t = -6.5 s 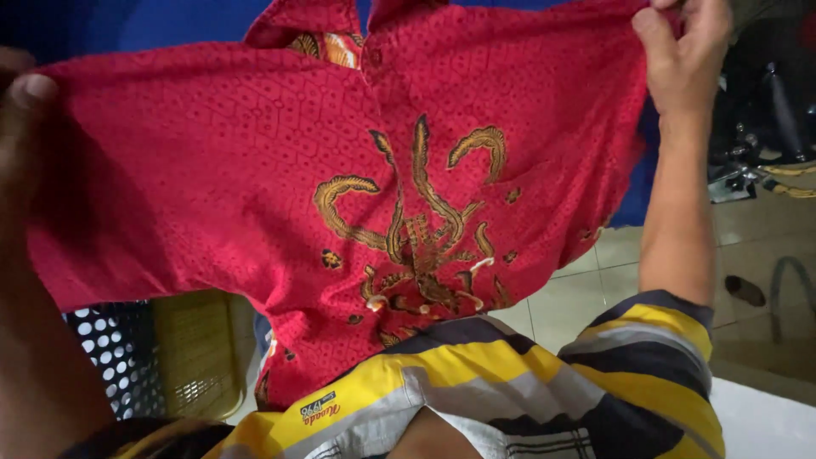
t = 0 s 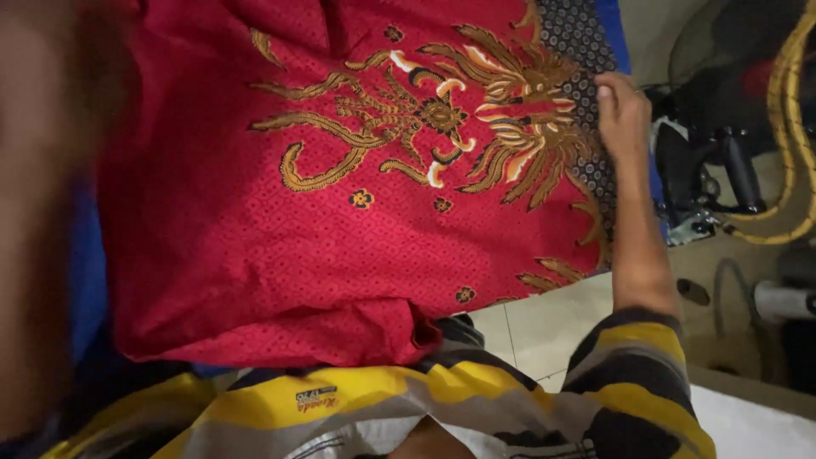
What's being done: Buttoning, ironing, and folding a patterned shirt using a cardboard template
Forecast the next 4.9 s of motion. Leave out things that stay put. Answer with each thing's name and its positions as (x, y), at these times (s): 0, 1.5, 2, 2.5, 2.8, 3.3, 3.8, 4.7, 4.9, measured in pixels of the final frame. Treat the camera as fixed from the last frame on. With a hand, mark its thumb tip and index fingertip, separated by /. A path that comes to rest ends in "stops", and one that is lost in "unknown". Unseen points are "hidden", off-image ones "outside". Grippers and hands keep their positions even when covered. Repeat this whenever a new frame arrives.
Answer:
red patterned batik shirt: (357, 166) (348, 196) (345, 205) (355, 204) (361, 199) (380, 192) (391, 183) (399, 176) (397, 171)
right hand: (606, 87)/(596, 80) (656, 263)/(662, 271) (664, 290)/(683, 286) (658, 294)/(660, 290) (667, 292)/(664, 287) (596, 209)/(598, 177) (593, 209)/(596, 179) (603, 187)/(606, 171) (601, 185)/(605, 168)

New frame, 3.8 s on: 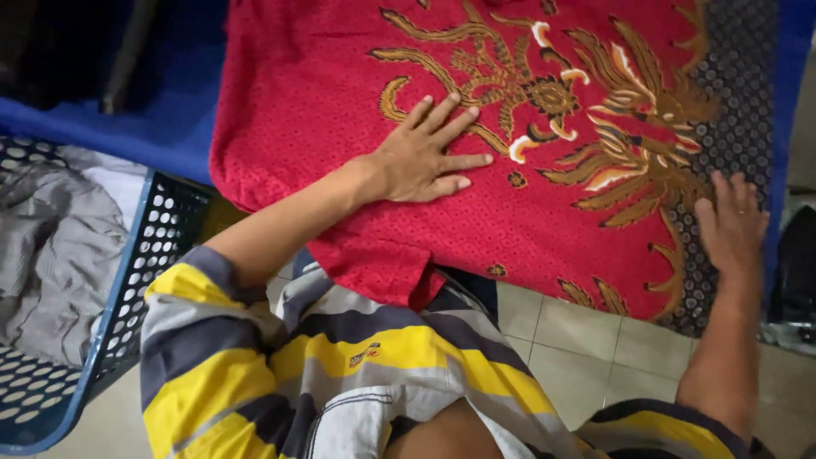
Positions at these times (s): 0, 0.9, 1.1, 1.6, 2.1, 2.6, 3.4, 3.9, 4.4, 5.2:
red patterned batik shirt: (491, 134) (500, 126) (499, 123) (498, 124) (477, 119) (465, 121) (469, 107) stops
black steam iron with yellow hose: (798, 270) (798, 270) (798, 270) (798, 270) (798, 270) (798, 270) (798, 270) (798, 270) (798, 270) outside
left hand: (469, 184)/(494, 154) outside outside outside outside outside outside outside (424, 47)/(419, 8) (421, 20)/outside
right hand: (706, 201)/(719, 174) (725, 187)/(735, 170) (723, 186)/(734, 169) (743, 181)/(747, 170) (771, 104)/(771, 106) (737, 6)/outside (765, 37)/(778, 14) (728, 105)/(747, 77) outside outside

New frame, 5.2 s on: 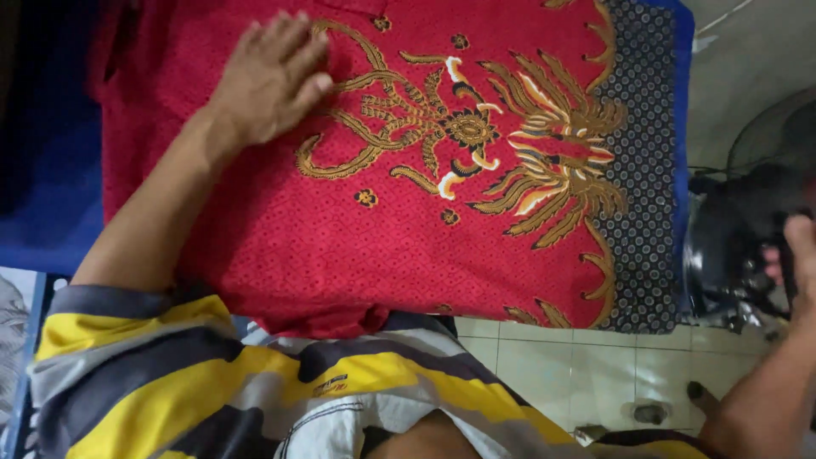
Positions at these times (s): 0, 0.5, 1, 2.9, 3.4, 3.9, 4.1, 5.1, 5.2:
black steam iron with yellow hose: (739, 255) (438, 98) (521, 51) hidden hidden (679, 101) (652, 122) (609, 113) (624, 144)
left hand: (329, 88)/(327, 38) (280, 23)/outside (263, 20)/outside outside outside outside outside outside outside
right hand: (793, 220)/(775, 233) (434, 56)/(444, 43) outside unknown

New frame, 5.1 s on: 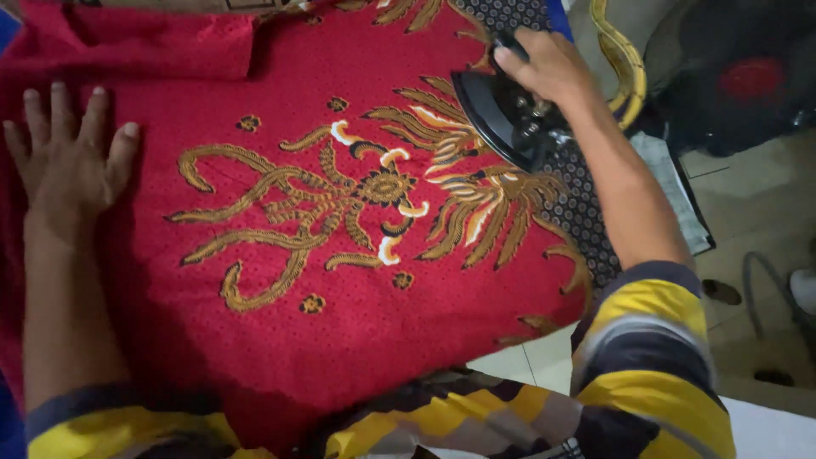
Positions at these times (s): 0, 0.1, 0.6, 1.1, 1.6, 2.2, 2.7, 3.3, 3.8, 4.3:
red patterned batik shirt: (319, 204) (319, 204) (319, 204) (319, 204) (312, 283) (303, 297) (287, 368) (282, 385) (248, 433) (284, 417)
black steam iron with yellow hose: (507, 115) (533, 139) (603, 197) (395, 274) (345, 288) (245, 263) (163, 358) (103, 448) outside (358, 312)
left hand: (131, 128)/(99, 91) (124, 135)/(94, 97) (148, 274)/(121, 227) (86, 327)/(44, 276) (10, 392)/outside (3, 373)/(9, 345) outside outside outside outside
right hand: (500, 51)/(518, 44) (525, 74)/(544, 69) (618, 155)/(637, 170) (389, 248)/(389, 223) (336, 266)/(335, 221) (197, 237)/(204, 215) (79, 371)/(116, 325) outside outside (344, 280)/(367, 273)

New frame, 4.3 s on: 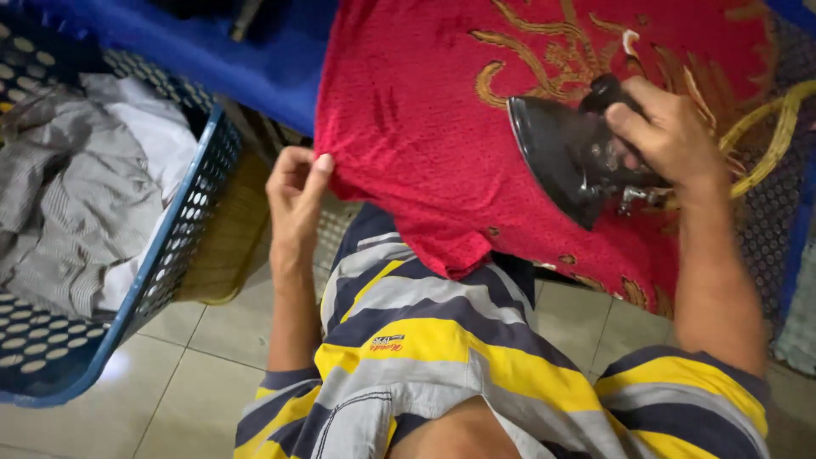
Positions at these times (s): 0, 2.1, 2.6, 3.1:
red patterned batik shirt: (523, 153) (567, 113) (567, 113) (566, 123)
black steam iron with yellow hose: (574, 153) outside outside outside
right hand: (606, 110)/(612, 125) outside outside (788, 138)/(780, 148)

